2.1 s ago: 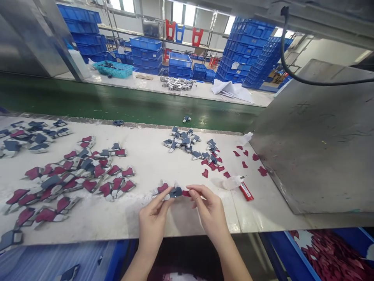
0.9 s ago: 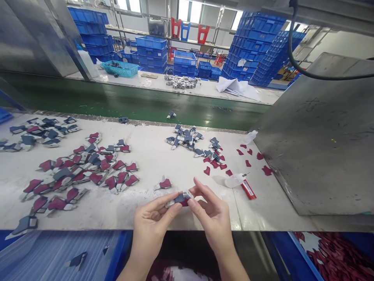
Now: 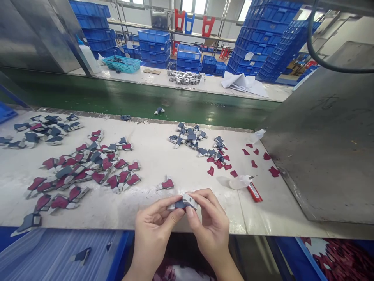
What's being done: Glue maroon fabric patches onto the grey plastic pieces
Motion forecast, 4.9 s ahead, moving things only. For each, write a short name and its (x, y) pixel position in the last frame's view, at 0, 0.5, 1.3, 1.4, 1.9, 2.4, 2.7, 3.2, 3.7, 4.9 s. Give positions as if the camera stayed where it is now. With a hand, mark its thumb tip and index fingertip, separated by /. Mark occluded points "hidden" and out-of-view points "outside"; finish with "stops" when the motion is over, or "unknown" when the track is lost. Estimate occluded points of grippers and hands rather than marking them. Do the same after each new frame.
grey plastic boot-shaped piece: (183, 203) (178, 201) (194, 170) (196, 164) (198, 176) (192, 192) (192, 198) (192, 212) (194, 218) (191, 214)
maroon fabric patch: hidden hidden hidden hidden hidden (192, 192) (190, 197) hidden hidden (192, 207)
grey plastic boot-shaped piece: (160, 111) (160, 111) (141, 107) (138, 105) (174, 142) (177, 166) stops
left hand: (184, 209)/(181, 198) (177, 203)/(174, 198) (146, 110)/(144, 106) (143, 109)/(141, 106) (171, 143)/(172, 146) (186, 206)/(184, 191) (180, 204)/(186, 194) (180, 208)/(190, 207) (187, 213)/(194, 213) (174, 211)/(187, 212)
right hand: (189, 209)/(186, 195) (182, 203)/(179, 191) (195, 172)/(198, 159) (197, 169)/(200, 156) (193, 180)/(198, 172) (191, 195)/(198, 190) (189, 205)/(201, 203) (188, 216)/(204, 206) (178, 226)/(190, 208) (206, 208)/(195, 214)

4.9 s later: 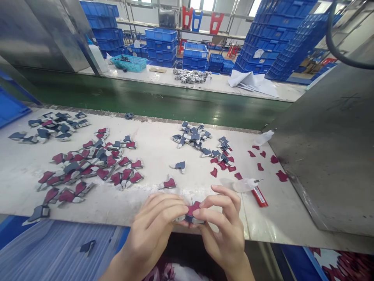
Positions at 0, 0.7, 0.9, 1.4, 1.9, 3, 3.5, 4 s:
grey plastic boot-shaped piece: (191, 216) (193, 220) (193, 223) (187, 221) (184, 206) (56, 125) hidden hidden
maroon fabric patch: (193, 209) (194, 218) (194, 224) (192, 227) (189, 212) (64, 126) hidden hidden
grey plastic boot-shaped piece: hidden (261, 127) (261, 127) (261, 127) (261, 127) (261, 127) (261, 127) (234, 85)
left hand: (174, 212)/(188, 213) (179, 227)/(192, 232) (178, 229)/(192, 239) (166, 233)/(184, 238) (180, 210)/(167, 195) (62, 121)/(66, 125) (155, 93)/(152, 93) (210, 114)/(209, 113)
right hand: (207, 211)/(195, 216) (205, 220)/(196, 230) (206, 226)/(196, 236) (203, 228)/(196, 202) (191, 214)/(188, 204) unknown

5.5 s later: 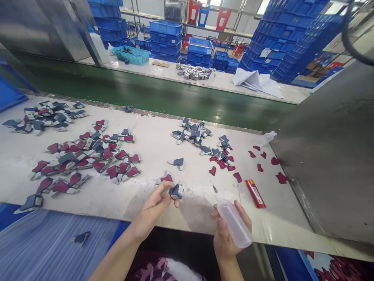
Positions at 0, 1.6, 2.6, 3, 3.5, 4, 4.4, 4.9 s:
grey plastic boot-shaped piece: (175, 191) (47, 104) hidden hidden hidden hidden hidden hidden
grey plastic piece with maroon patch: (166, 180) (166, 180) (187, 204) (188, 208) (188, 206) (189, 209) (187, 214) (186, 214)
clear plastic glue bottle: (234, 223) (220, 206) (217, 193) stops
left hand: (173, 192)/(177, 190) (65, 103)/(71, 110) (185, 207)/(189, 200) (192, 216)/(194, 209) (189, 211)/(188, 210) (189, 215)/(190, 215) (186, 213)/(185, 215) (186, 217)/(186, 217)
right hand: (218, 216)/(230, 205) (209, 204)/(229, 195) (198, 213)/(205, 196) (196, 214)/(195, 203) (192, 212)/(190, 202) (191, 209)/(189, 210) (196, 213)/(188, 210) (189, 211)/(189, 216)

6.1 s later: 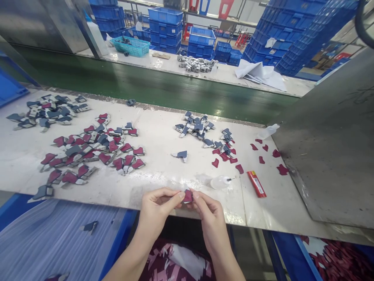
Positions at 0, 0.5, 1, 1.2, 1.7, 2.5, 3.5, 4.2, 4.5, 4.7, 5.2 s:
grey plastic boot-shaped piece: (181, 155) (181, 155) (181, 155) (181, 155) (181, 155) (181, 155) (181, 155) (183, 157) (188, 173) (186, 178) (187, 181)
grey plastic piece with maroon patch: (187, 197) (186, 189) (185, 188) (184, 190) (182, 192) (184, 191) (136, 176) hidden hidden hidden hidden
clear plastic glue bottle: (220, 183) (220, 183) (220, 183) (220, 183) (220, 183) (220, 183) (220, 183) (237, 193) (247, 212) (237, 203) (215, 191)
left hand: (185, 194)/(184, 198) (184, 193)/(182, 184) (184, 193)/(180, 179) (184, 195)/(180, 182) (183, 196)/(180, 186) (181, 198)/(176, 184) (134, 178)/(139, 170) (181, 159)/(187, 153) (188, 173)/(187, 172) (185, 181)/(187, 177) (185, 184)/(187, 179)
right hand: (193, 194)/(186, 191) (192, 193)/(191, 181) (193, 188)/(190, 183) (191, 191)/(189, 186) (189, 195)/(187, 185) (189, 191)/(186, 180) (210, 203)/(212, 201) (224, 195)/(230, 189) (228, 199)/(239, 191) (222, 194)/(225, 186) (206, 186)/(208, 181)

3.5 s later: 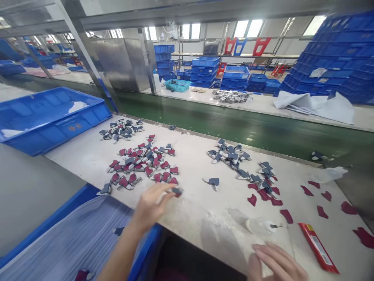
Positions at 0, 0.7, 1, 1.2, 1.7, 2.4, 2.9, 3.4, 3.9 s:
grey plastic boot-shaped piece: (213, 183) (217, 183) (221, 202) (219, 207) stops
clear plastic glue bottle: (260, 226) (287, 247) outside (287, 260) (256, 233) (258, 231) (259, 231) (264, 238) (252, 230)
left hand: (172, 193)/(177, 187) (214, 184)/(220, 179) (222, 201)/(220, 200) (217, 210)/(219, 206) (216, 213)/(219, 208) (216, 212)/(218, 208) (216, 213)/(218, 208) (217, 214)/(218, 209) (215, 211)/(218, 209)
right hand: (248, 247)/(253, 245) (267, 243)/(278, 236) (274, 251)/(290, 245) (265, 240)/(269, 231) (243, 223)/(246, 218) (246, 220)/(246, 217) (248, 220)/(247, 218) (255, 225)/(251, 225) (241, 219)/(240, 217)

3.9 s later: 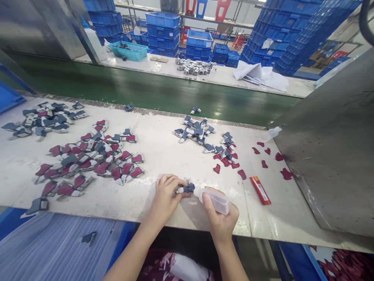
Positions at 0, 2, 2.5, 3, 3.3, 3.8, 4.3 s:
grey plastic boot-shaped piece: (188, 188) (187, 191) (187, 191) (187, 191) (189, 192) (188, 192) (188, 200)
clear plastic glue bottle: (214, 201) hidden (215, 182) stops
grey plastic boot-shaped piece: (196, 110) (196, 110) (155, 98) (186, 142) (184, 159) stops
maroon fabric patch: hidden hidden hidden (225, 161) (230, 160) (219, 176) (200, 206)
left hand: (185, 190)/(187, 188) (164, 120)/(165, 116) (159, 103)/(157, 99) (186, 142)/(191, 138) (192, 199)/(189, 183) (190, 202)/(187, 187) (190, 209)/(186, 197)

